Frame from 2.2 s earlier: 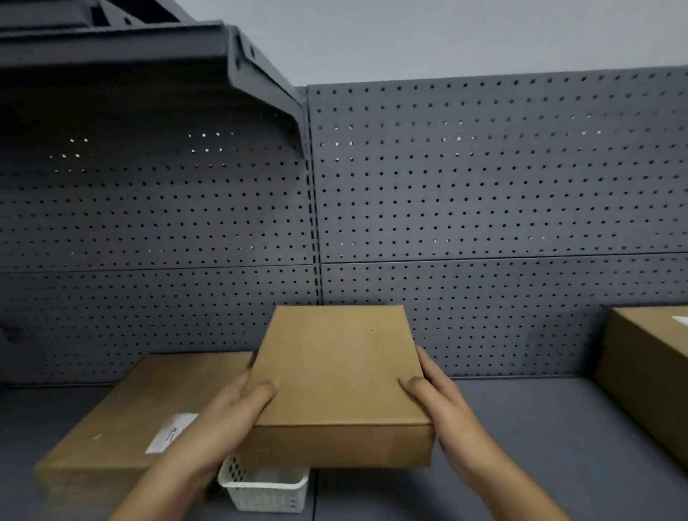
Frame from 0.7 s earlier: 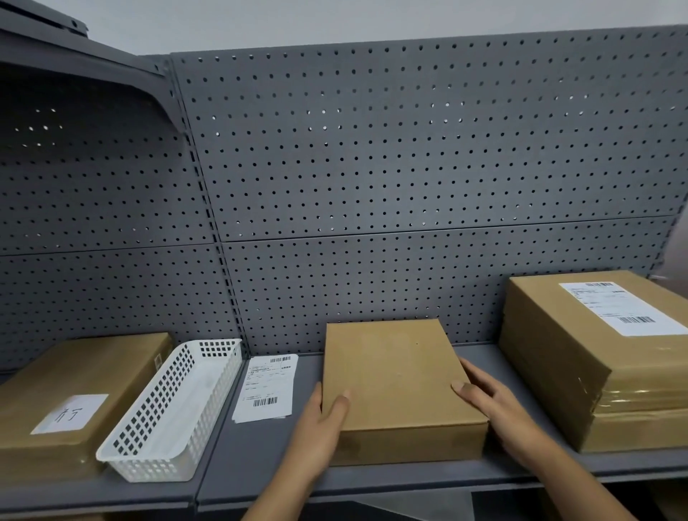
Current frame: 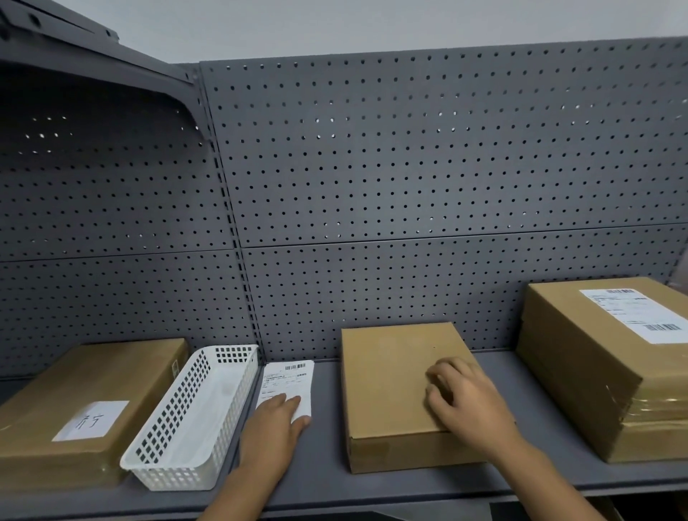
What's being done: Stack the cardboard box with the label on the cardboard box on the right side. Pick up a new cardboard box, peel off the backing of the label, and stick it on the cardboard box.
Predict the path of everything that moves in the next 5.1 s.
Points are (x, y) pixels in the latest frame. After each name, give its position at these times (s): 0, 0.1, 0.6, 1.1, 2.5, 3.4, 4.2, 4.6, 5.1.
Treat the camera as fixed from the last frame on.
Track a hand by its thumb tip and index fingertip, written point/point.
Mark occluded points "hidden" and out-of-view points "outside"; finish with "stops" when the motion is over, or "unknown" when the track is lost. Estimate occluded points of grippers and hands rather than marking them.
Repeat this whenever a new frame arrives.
white shipping label: (286, 388) (285, 388) (288, 380) (359, 337) (401, 331) (409, 343) (419, 358) stops
left hand: (306, 413)/(296, 394) (306, 410)/(299, 391) (271, 405)/(280, 374) (338, 349)/(351, 334) (393, 357)/(402, 331) (398, 364)/(406, 338) (407, 368)/(421, 345) (406, 369)/(420, 349) (399, 368)/(417, 352)
right hand: (430, 383)/(428, 373) (429, 385)/(428, 377) (426, 382)/(423, 377) (411, 363)/(397, 349) (412, 363)/(403, 340) (412, 369)/(408, 347) (412, 365)/(417, 363) (413, 365)/(416, 369) (413, 358)/(406, 366)

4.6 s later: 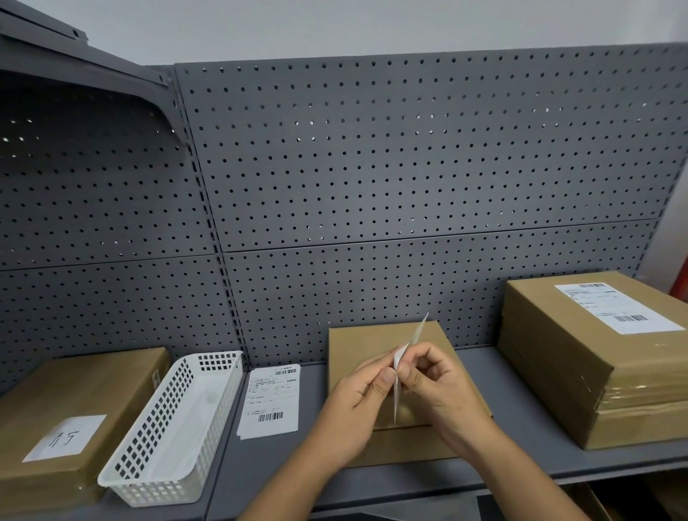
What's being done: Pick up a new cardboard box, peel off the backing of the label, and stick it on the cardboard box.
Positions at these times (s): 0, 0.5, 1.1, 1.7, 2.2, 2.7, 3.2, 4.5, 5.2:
white shipping label: (403, 360) (403, 361) (408, 370) (406, 369) (380, 359) (382, 355) (365, 352) (72, 394) (3, 411)
label backing paper: hidden hidden hidden hidden (402, 356) (416, 361) (425, 360) (255, 341) (176, 438)
left hand: (390, 368)/(404, 348) (384, 367)/(401, 351) (375, 360)/(397, 356) (384, 362)/(391, 372) (353, 346)/(362, 353) (351, 340)/(378, 341) (352, 359)/(355, 352) (57, 416)/(66, 407) outside
right hand: (397, 364)/(401, 368) (397, 357)/(391, 366) (385, 365)/(383, 373) (390, 360)/(393, 374) (411, 368)/(417, 359) (411, 361)/(426, 355) (431, 358)/(436, 355) (258, 371)/(249, 351) (183, 441)/(197, 432)

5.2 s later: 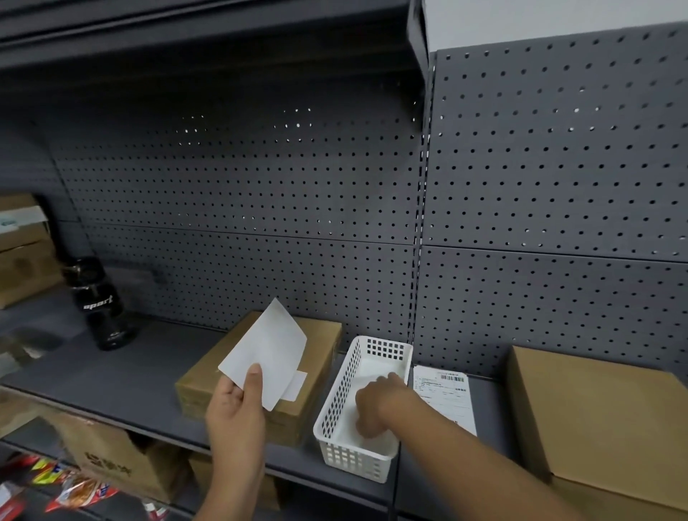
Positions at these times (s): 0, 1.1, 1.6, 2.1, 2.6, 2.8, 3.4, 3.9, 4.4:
white shipping label: (265, 352) (414, 352) (593, 390) (650, 394) (663, 415) (654, 408) (639, 414) stops
left hand: (256, 366)/(258, 355) (410, 357)/(410, 344) (596, 403)/(599, 419) (669, 461)/(677, 416) (630, 413)/(621, 392) (618, 404)/(620, 390) (614, 429)/(612, 404) (621, 442)/(612, 409) (626, 436)/(617, 401)
right hand: (368, 419)/(377, 414) (553, 390)/(529, 389) (668, 408)/(640, 405) (679, 410)/(671, 413) outside (683, 430)/(687, 401) (660, 447)/(671, 389) (661, 443)/(679, 381) (644, 430)/(678, 372)

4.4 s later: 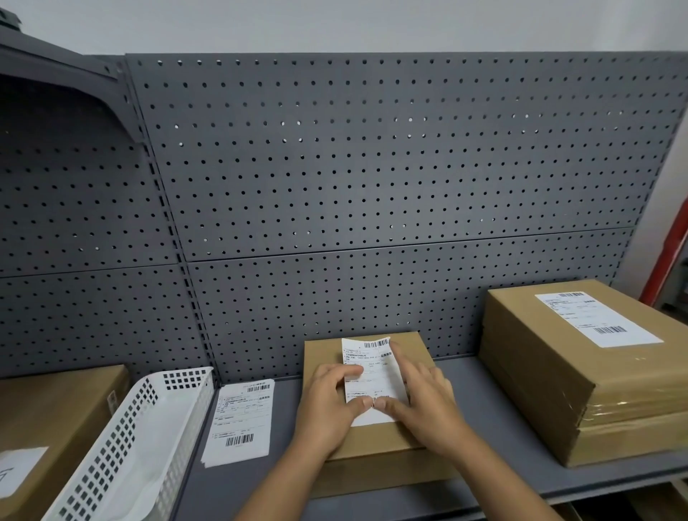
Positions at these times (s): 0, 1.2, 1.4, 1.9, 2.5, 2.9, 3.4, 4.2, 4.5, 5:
left hand: (371, 399)/(364, 371) (357, 351)/(344, 340) (352, 350)/(339, 347) (346, 344)/(336, 351) (339, 334)/(329, 343) (344, 339)/(332, 337) (352, 365)/(332, 349) (363, 379)/(368, 363) (365, 382)/(369, 365) (368, 398)/(375, 390)
right hand: (373, 391)/(396, 335) (367, 349)/(392, 354) (372, 350)/(394, 357) (375, 337)/(394, 343) (392, 335)/(397, 346) (388, 337)/(397, 347) (384, 364)/(389, 358) (398, 395)/(378, 383) (386, 382)/(369, 368) (396, 397)/(373, 379)

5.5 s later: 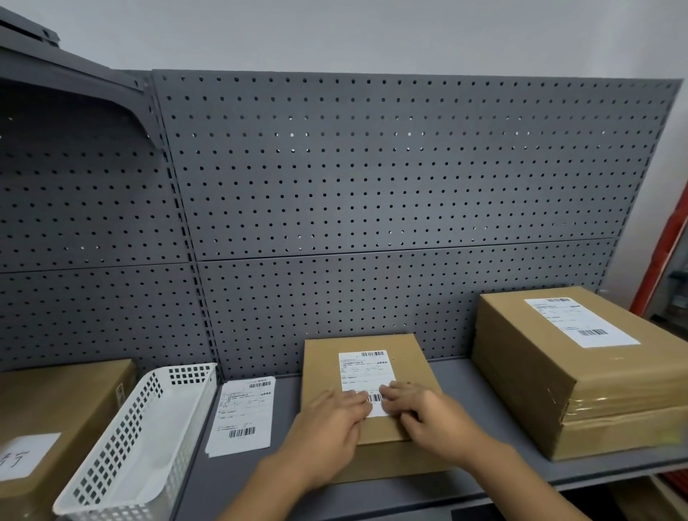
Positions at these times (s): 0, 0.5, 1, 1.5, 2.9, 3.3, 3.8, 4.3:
square cardboard box: (374, 400) (374, 399) (374, 399) (368, 377) (570, 303) (562, 307) (559, 307) (541, 290)
left hand: (357, 413)/(374, 402) (327, 410)/(295, 389) (316, 423)/(303, 394) (308, 398)/(312, 370) (592, 290)/(532, 283) (593, 290)/(521, 288) (591, 292)/(524, 284) (540, 300)/(499, 270)
right hand: (409, 414)/(378, 406) (422, 401)/(435, 383) (427, 402)/(416, 398) (426, 384)/(415, 383) outside/(679, 291) outside/(668, 295) outside/(677, 286) (660, 291)/(652, 265)

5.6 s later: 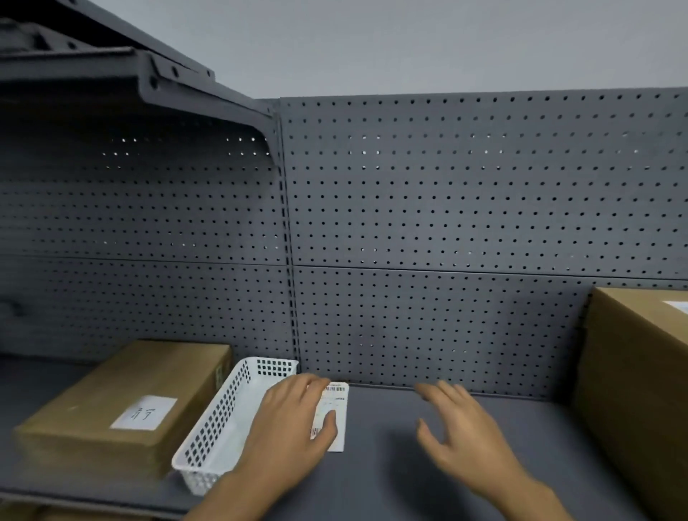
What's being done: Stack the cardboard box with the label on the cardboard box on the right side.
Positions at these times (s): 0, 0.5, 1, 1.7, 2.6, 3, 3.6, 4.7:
cardboard box with handwritten sticker: (131, 403) (131, 403) (131, 403) (127, 400) (143, 355) (236, 365) (391, 394) (473, 432)
left hand: (332, 415)/(330, 387) (184, 402)/(190, 381) (81, 386)/(85, 369) (85, 382)/(92, 390) (93, 344)/(102, 358) (189, 358)/(195, 362) (346, 376)/(334, 376) (427, 423)/(417, 416)
right hand: (418, 419)/(413, 389) (256, 412)/(260, 384) (161, 388)/(178, 357) (148, 408)/(179, 385) (176, 356)/(197, 327) (282, 366)/(286, 344) (447, 398)/(440, 375) (528, 442)/(519, 415)

